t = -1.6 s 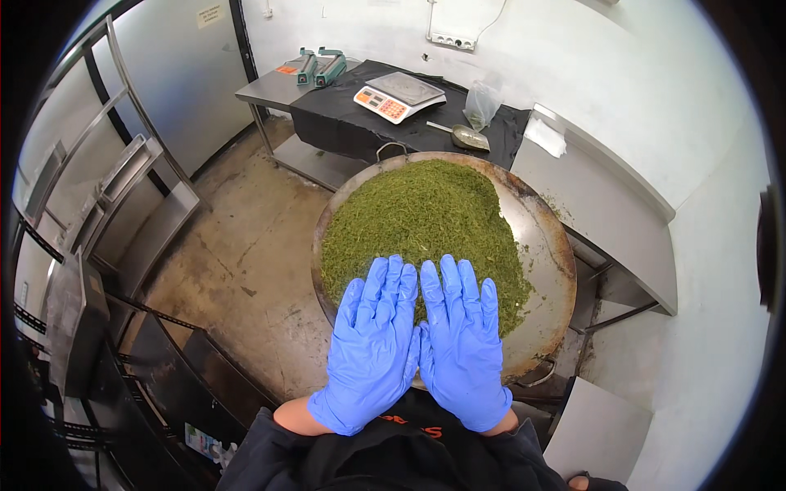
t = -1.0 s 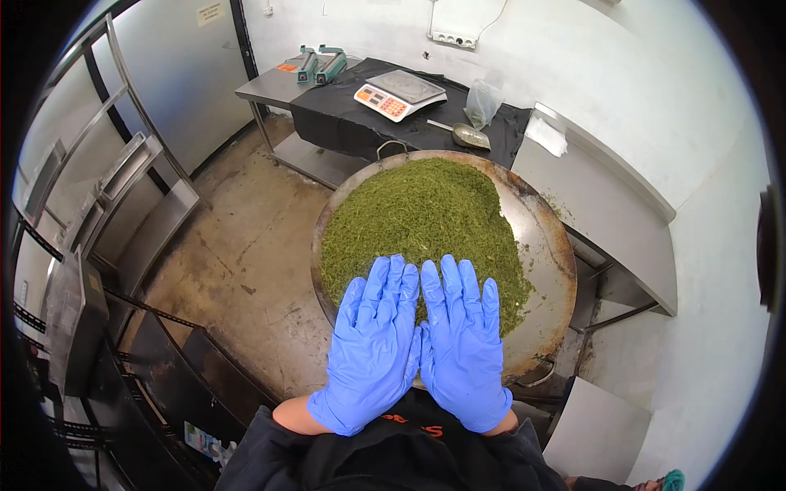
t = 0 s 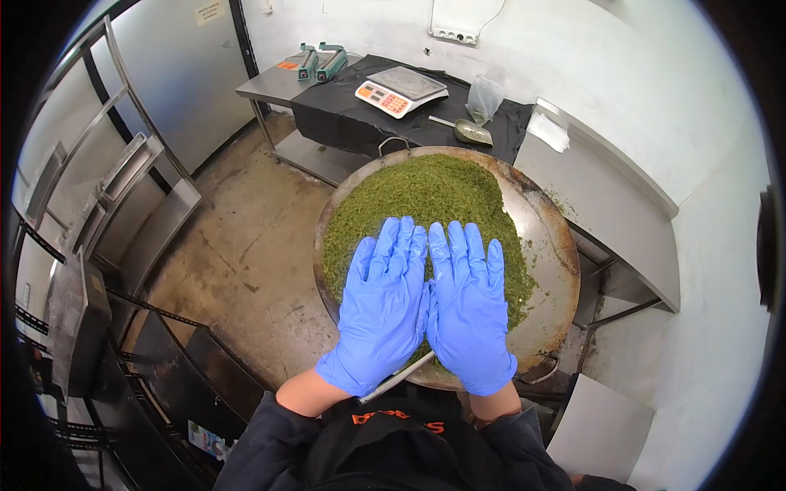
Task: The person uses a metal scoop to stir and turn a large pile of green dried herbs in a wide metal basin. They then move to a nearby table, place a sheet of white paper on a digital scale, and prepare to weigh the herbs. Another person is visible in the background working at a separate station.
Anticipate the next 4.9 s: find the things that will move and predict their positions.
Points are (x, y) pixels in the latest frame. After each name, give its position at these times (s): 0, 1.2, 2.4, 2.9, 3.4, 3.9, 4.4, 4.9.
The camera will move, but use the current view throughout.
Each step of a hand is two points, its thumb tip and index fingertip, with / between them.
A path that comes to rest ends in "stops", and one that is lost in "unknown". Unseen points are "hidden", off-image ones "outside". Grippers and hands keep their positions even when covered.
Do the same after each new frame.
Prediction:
long-handled metal spatula: (411, 368) (411, 368) (415, 365) (455, 321) (496, 331) (505, 272) (485, 350) (482, 287)
pile of green dried herbs: (422, 215) (422, 215) (422, 215) (422, 215) (439, 215) (441, 207) (432, 219) (445, 208)
right hand: (430, 287)/(444, 234) (430, 277)/(441, 232) (414, 371)/(411, 366) (454, 309)/(455, 320) (493, 333)/(491, 316) (479, 253)/(490, 262) (454, 335)/(463, 342) (461, 281)/(473, 275)

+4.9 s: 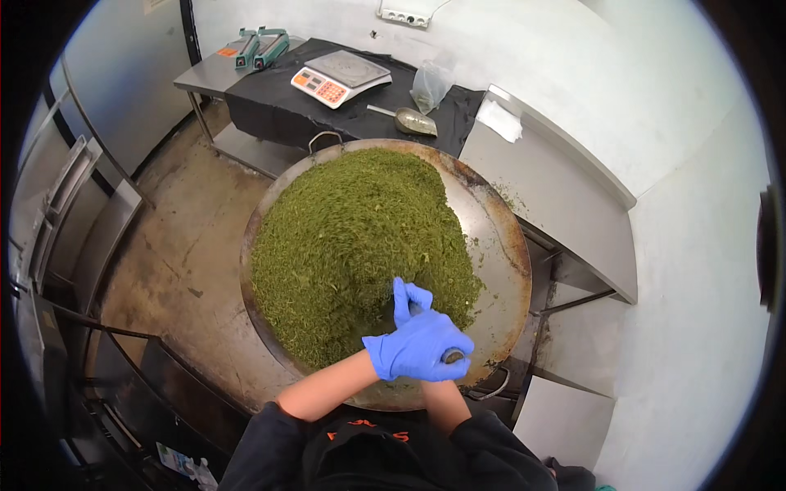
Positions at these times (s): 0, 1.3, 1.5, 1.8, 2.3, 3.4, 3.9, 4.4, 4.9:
long-handled metal spatula: (420, 317) (496, 234) (503, 221) (492, 236) (487, 232) (469, 260) (486, 267) (459, 219) (463, 334)
pile of green dried herbs: (361, 255) (361, 243) (369, 241) (389, 235) (357, 251) (377, 240) (359, 252) (362, 243) (358, 256)
left hand: (465, 369)/(446, 360) (550, 251)/(531, 262) (563, 242)/(541, 254) (582, 280)/(555, 288) (520, 258)/(514, 255) (544, 303)/(532, 304) (520, 285)/(507, 290) (538, 269)/(531, 272) (513, 354)/(507, 352)
right hand: (398, 302)/(411, 295) (474, 227)/(477, 241) (468, 215)/(472, 232) (450, 258)/(459, 263) (470, 226)/(470, 228) (440, 284)/(449, 278) (471, 273)/(474, 269) (433, 240)/(443, 238) (442, 342)/(451, 345)

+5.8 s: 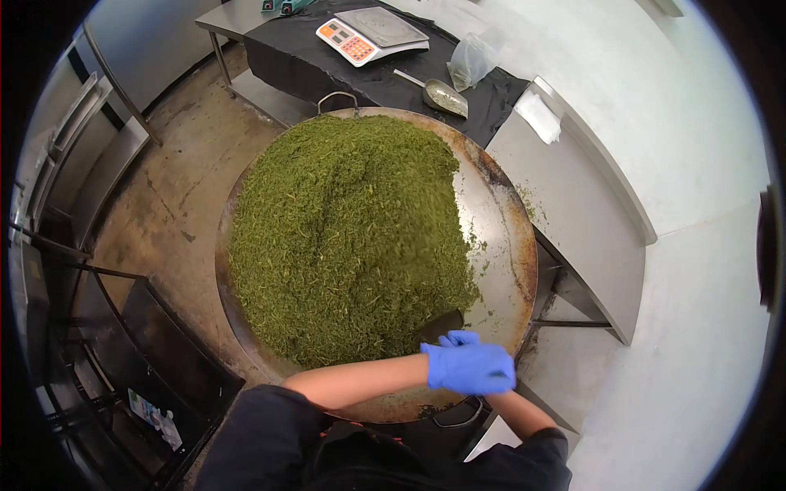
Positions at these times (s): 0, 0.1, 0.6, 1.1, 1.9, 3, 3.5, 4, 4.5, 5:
long-handled metal spatula: (453, 341) (446, 334) (456, 325) (416, 356) (301, 404) (218, 165) (277, 103) (252, 46) (304, 110) (367, 81)
pile of green dried herbs: (349, 241) (351, 241) (354, 252) (347, 244) (219, 299) (286, 189) (250, 164) (213, 110) (334, 175) (316, 112)
left hand: (499, 399)/(487, 389) (482, 374)/(473, 368) (521, 442)/(499, 432) (473, 404)/(454, 401) outside (188, 142)/(194, 161) (234, 70)/(238, 93) outside/(239, 16) (303, 72)/(293, 91) (349, 30)/(341, 59)
right hand: (438, 348)/(446, 338) (430, 334)/(439, 324) (423, 309)/(448, 322) (392, 349)/(407, 353) (291, 379)/(321, 381) (236, 164)/(240, 169) (294, 121)/(302, 121) (264, 52)/(295, 42) (304, 125)/(309, 121) (368, 99)/(380, 96)

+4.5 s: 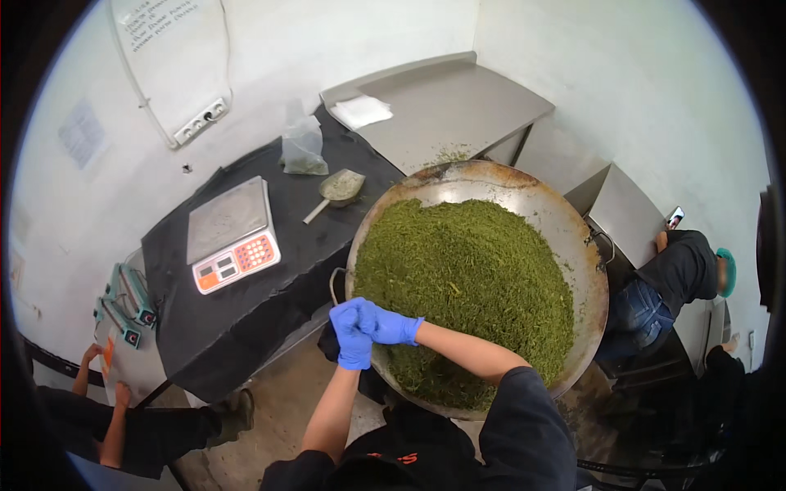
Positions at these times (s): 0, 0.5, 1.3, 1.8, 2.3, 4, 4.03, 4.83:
long-handled metal spatula: (366, 322) (444, 234) (376, 287) (365, 277) (399, 276) (487, 362) (488, 358) (503, 330)
pile of green dried herbs: (464, 297) (472, 286) (448, 272) (449, 268) (459, 276) (492, 287) (494, 285) (480, 269)
left hand: (354, 308)/(358, 327) (458, 221)/(443, 246) (368, 304)/(360, 302) (347, 308)/(339, 303) (383, 281)/(384, 280) (487, 396)/(472, 386) (486, 392)/(471, 382) (508, 370)/(497, 366)
right hand: (361, 329)/(355, 324) (421, 245)/(417, 235) (377, 298)/(383, 297) (346, 285)/(352, 285) (391, 287)/(395, 286) (489, 344)/(482, 364) (488, 337)/(483, 358) (502, 310)/(503, 332)

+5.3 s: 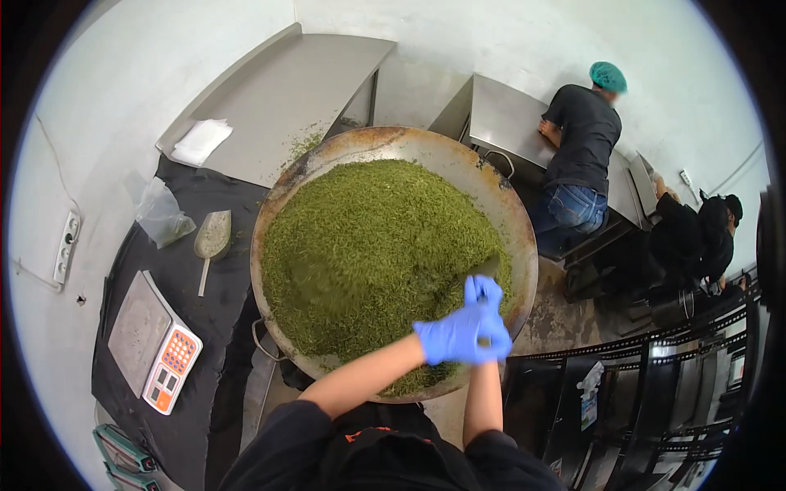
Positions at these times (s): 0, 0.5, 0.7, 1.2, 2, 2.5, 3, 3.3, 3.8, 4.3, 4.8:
long-handled metal spatula: (483, 298) (448, 265) (472, 345) (419, 354) (445, 337) (469, 336) (433, 326) (479, 323) (446, 377) (439, 380) (431, 382)
pile of green dried herbs: (381, 264) (381, 263) (382, 265) (379, 258) (381, 260) (383, 261) (387, 252) (401, 258) (386, 248) stops
left hand: (501, 349)/(490, 349) (499, 320)/(493, 318) (537, 437)/(517, 431) (477, 375)/(465, 376) (491, 367)/(475, 369) (547, 424)/(514, 424) (488, 372)/(472, 374) (536, 434)/(513, 424) (486, 403)/(479, 398) (485, 370)/(495, 328) (321, 421)/(354, 399)
right hand: (474, 286)/(483, 290) (421, 249)/(442, 259) (442, 324)/(467, 342) (402, 332)/(405, 350) (429, 328)/(436, 343) (440, 301)/(463, 323) (404, 307)/(414, 313) (444, 288)/(465, 311) (447, 377)/(443, 360) (517, 346)/(481, 318) (380, 333)/(392, 309)

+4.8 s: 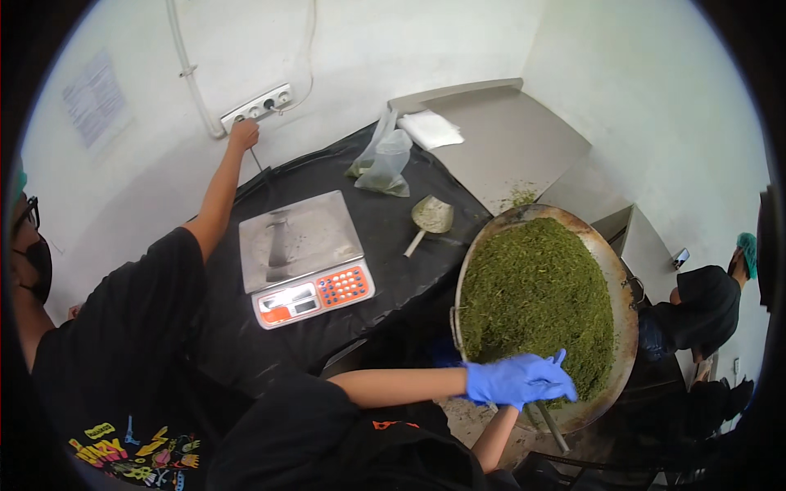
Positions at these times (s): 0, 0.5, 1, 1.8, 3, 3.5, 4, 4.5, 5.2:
clear plastic bags with herbs: (384, 161) (384, 161) (384, 161) (384, 161) (384, 161) (366, 134) (346, 137) stops
stack of white plastic sheets: (430, 129) (430, 129) (430, 129) (430, 129) (436, 132) (438, 110) (397, 143) (393, 188) (394, 183)
left hand: (562, 393)/(569, 388) (329, 277)/(342, 277) (288, 252)/(298, 257) (294, 264)/(289, 254) (351, 190)/(337, 159) (349, 115)/(340, 112) (321, 150)/(299, 133) (303, 211)/(287, 183) (282, 257)/(263, 231)
right hand: (548, 363)/(559, 350) (525, 290)/(530, 275) (447, 161)/(450, 156) (445, 140)/(448, 139) (425, 145)/(432, 136) (454, 123)/(452, 116) (430, 162)/(413, 152) (396, 183)/(390, 177) (405, 215)/(388, 197)

